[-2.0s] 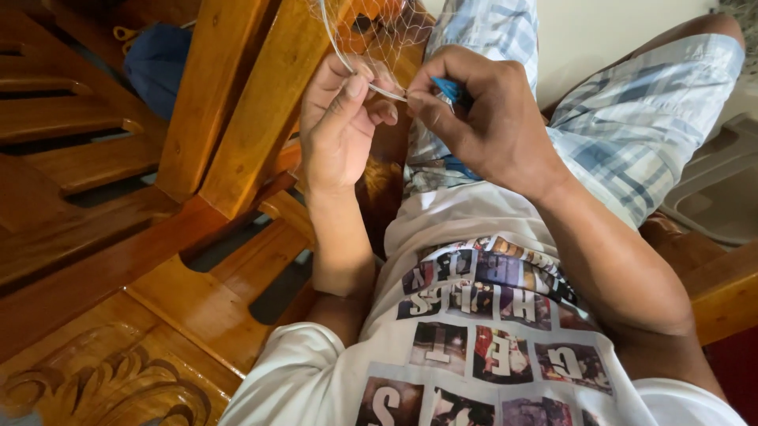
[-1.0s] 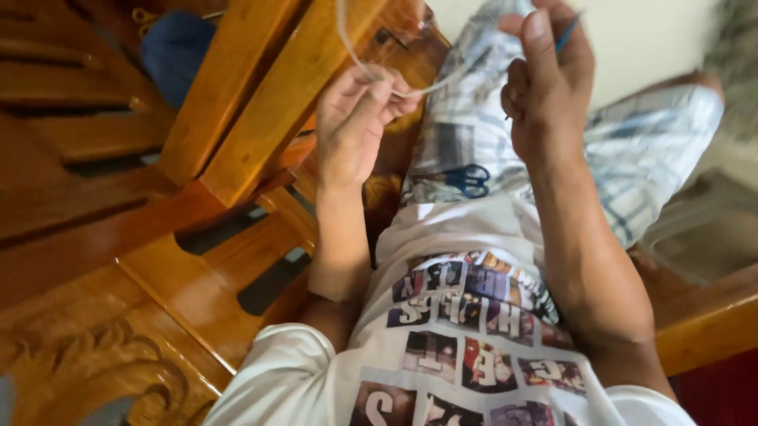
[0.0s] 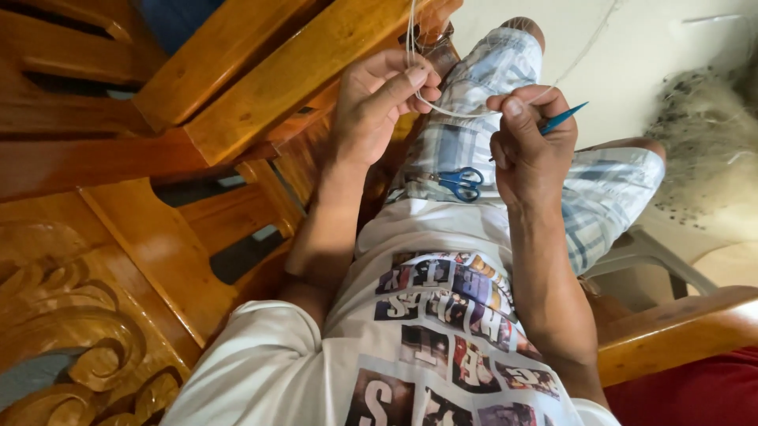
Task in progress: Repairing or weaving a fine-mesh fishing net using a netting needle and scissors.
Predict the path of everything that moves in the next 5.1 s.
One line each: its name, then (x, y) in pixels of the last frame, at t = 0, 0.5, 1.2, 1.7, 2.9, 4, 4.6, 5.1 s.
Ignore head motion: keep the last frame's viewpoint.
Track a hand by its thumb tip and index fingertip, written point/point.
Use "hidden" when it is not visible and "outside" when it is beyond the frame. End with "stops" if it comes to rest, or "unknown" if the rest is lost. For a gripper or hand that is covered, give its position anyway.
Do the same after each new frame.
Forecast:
blue netting needle: (550, 124) (553, 126) (555, 125) (556, 129) (600, 118) (531, 118) (521, 120) (594, 97)
fine-mesh fishing net with white edge cord: (415, 71) (428, 81) (443, 91) (446, 96) (438, 102) (472, 96) (465, 97) (435, 76)
left hand: (422, 78)/(429, 76) (434, 91)/(441, 83) (450, 100)/(447, 92) (449, 106)/(447, 98) (431, 101)/(457, 95) (464, 107)/(476, 88) (468, 116)/(473, 105) (438, 88)/(443, 85)
right hand: (510, 100)/(514, 104) (519, 99)/(523, 105) (525, 99)/(530, 107) (528, 104)/(532, 112) (564, 93)/(591, 67) (494, 97)/(492, 111) (486, 105)/(486, 120) (577, 81)/(564, 84)

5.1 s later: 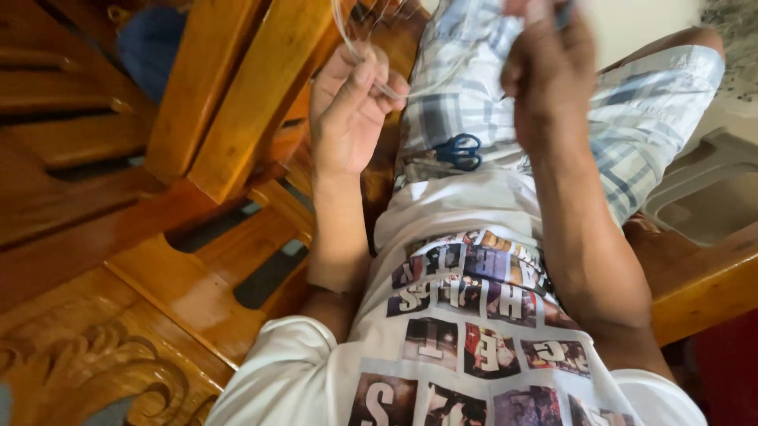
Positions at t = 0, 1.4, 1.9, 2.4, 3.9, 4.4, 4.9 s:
blue netting needle: (561, 17) (402, 127) (411, 112) (401, 128) hidden hidden (362, 32)
fine-mesh fishing net with white edge cord: (367, 59) (349, 58) (357, 57) (351, 53) (332, 71) (337, 76) (344, 75)
left hand: (370, 73)/(374, 68) (360, 75)/(363, 66) (371, 79)/(373, 67) (364, 71)/(366, 63) (350, 96)/(349, 75) (351, 91)/(353, 81) (363, 95)/(365, 83)
right hand: (532, 5)/(524, 12) (392, 125)/(400, 108) (401, 114)/(432, 106) (389, 127)/(421, 123) unknown

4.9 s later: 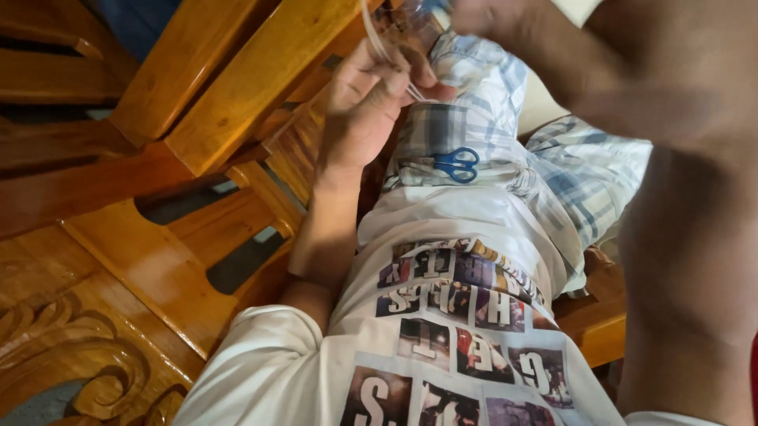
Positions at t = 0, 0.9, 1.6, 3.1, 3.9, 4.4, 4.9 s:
blue netting needle: (439, 17) (450, 76) (373, 211) (451, 84) (400, 124) (521, 70) (529, 80)
fine-mesh fishing net with white edge cord: (391, 59) (406, 72) (398, 68) (414, 61) (398, 53) stops
left hand: (406, 83)/(409, 71) (414, 101)/(419, 96) (404, 84)/(407, 83) (422, 76)/(424, 66) (407, 77)/(405, 66) (411, 79)/(409, 63) (405, 61)/(409, 53)
right hand: (479, 23)/(476, 37) (445, 75)/(456, 74) (342, 219)/(330, 230) (459, 87)/(460, 72) (428, 114)/(410, 116) (546, 72)/(523, 75) unknown

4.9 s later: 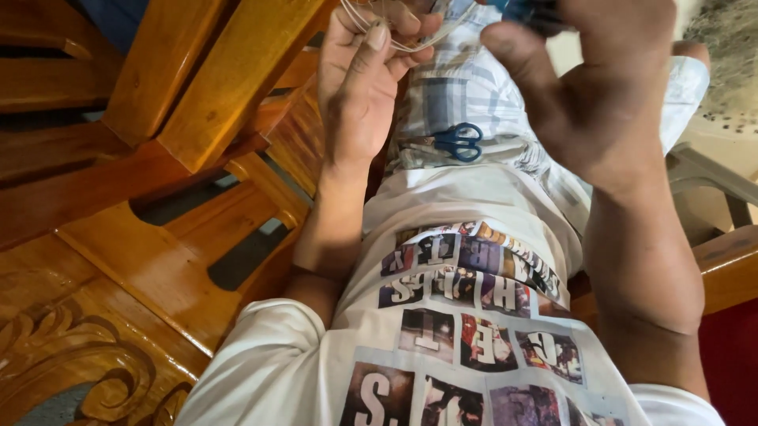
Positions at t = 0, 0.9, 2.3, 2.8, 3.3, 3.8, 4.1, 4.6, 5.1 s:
blue netting needle: (520, 44) (538, 54) (538, 67) (497, 86) (519, 19) (516, 44) (518, 48) (524, 57) (522, 66)
fine-mesh fishing net with white edge cord: (377, 26) (407, 51) (400, 11) (377, 13) (374, 18) (371, 18) (376, 20) (394, 29) (390, 31)
left hand: (381, 34)/(386, 25) (411, 64)/(414, 59) (402, 30)/(404, 34) (383, 27)/(391, 28) (377, 30)/(385, 33) (375, 23)/(384, 25) (382, 24)/(390, 29) (402, 36)/(406, 39) (399, 37)/(400, 42)

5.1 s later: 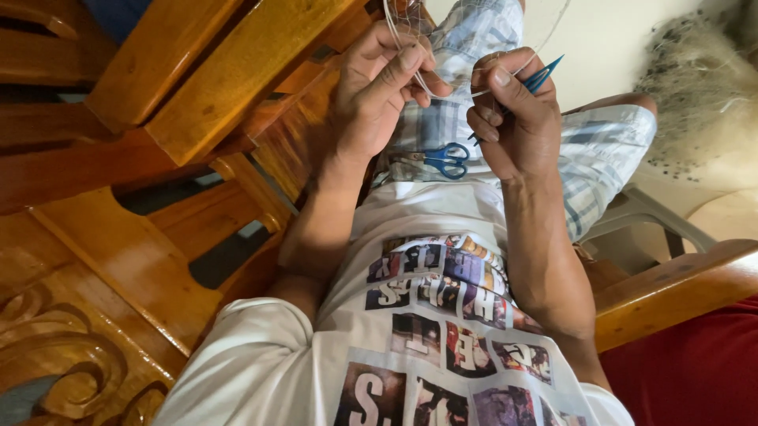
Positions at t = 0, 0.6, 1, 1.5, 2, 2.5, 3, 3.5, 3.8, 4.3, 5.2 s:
blue netting needle: (521, 95) (524, 92) (524, 93) (529, 90) (611, 118) (531, 142) (546, 143) (529, 173) (512, 189) (642, 189) (370, 322)
fine-mesh fishing net with white edge cord: (407, 50) (410, 49) (407, 50) (409, 50) (409, 48) (430, 71) (441, 78) (441, 77) (442, 78) (433, 65) (444, 78)
left hand: (417, 56)/(415, 61) (417, 58)/(422, 64) (415, 57)/(418, 61) (415, 57)/(418, 61) (417, 59)/(421, 63) (442, 90)/(443, 92) (456, 95)/(459, 96) (458, 94)/(460, 95) (455, 98)/(459, 101) (439, 86)/(450, 85) (456, 153)/(467, 96)
right hand: (491, 74)/(493, 80) (494, 72)/(497, 79) (493, 72)/(496, 81) (505, 60)/(502, 66) (665, 94)/(590, 89) (482, 121)/(494, 99) (484, 132)/(484, 120) (481, 136)/(470, 133) (482, 143)/(459, 137) (606, 142)/(575, 96) (398, 324)/(358, 302)

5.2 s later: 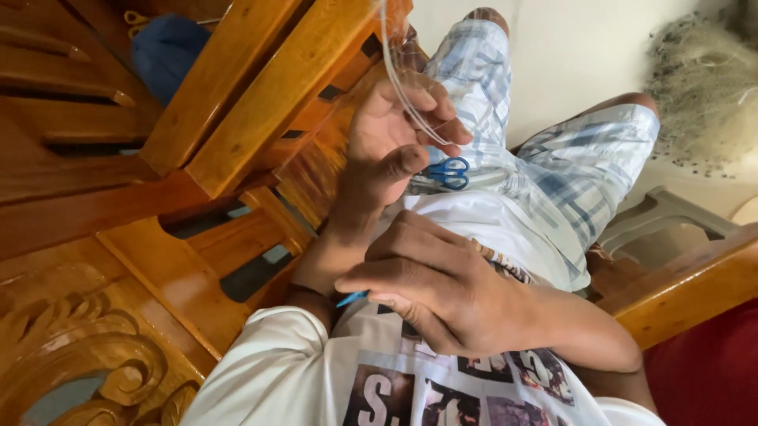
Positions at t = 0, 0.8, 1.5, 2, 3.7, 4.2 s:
blue netting needle: (355, 297) (542, 173) (537, 155) (418, 224) (439, 253) (528, 191)
fine-mesh fishing net with white edge cord: (405, 95) (412, 109) (395, 126) (382, 129) (337, 126) (376, 128)
left hand: (422, 153)/(430, 107) (430, 131)/(440, 118) (401, 144)/(403, 139) (402, 162)/(399, 157) (341, 155)/(361, 158) (392, 152)/(390, 157)
right hand: (380, 297)/(345, 280) (556, 175)/(529, 161) (505, 152)/(509, 148) (412, 236)/(411, 215) (468, 335)/(440, 310) (522, 168)/(528, 168)

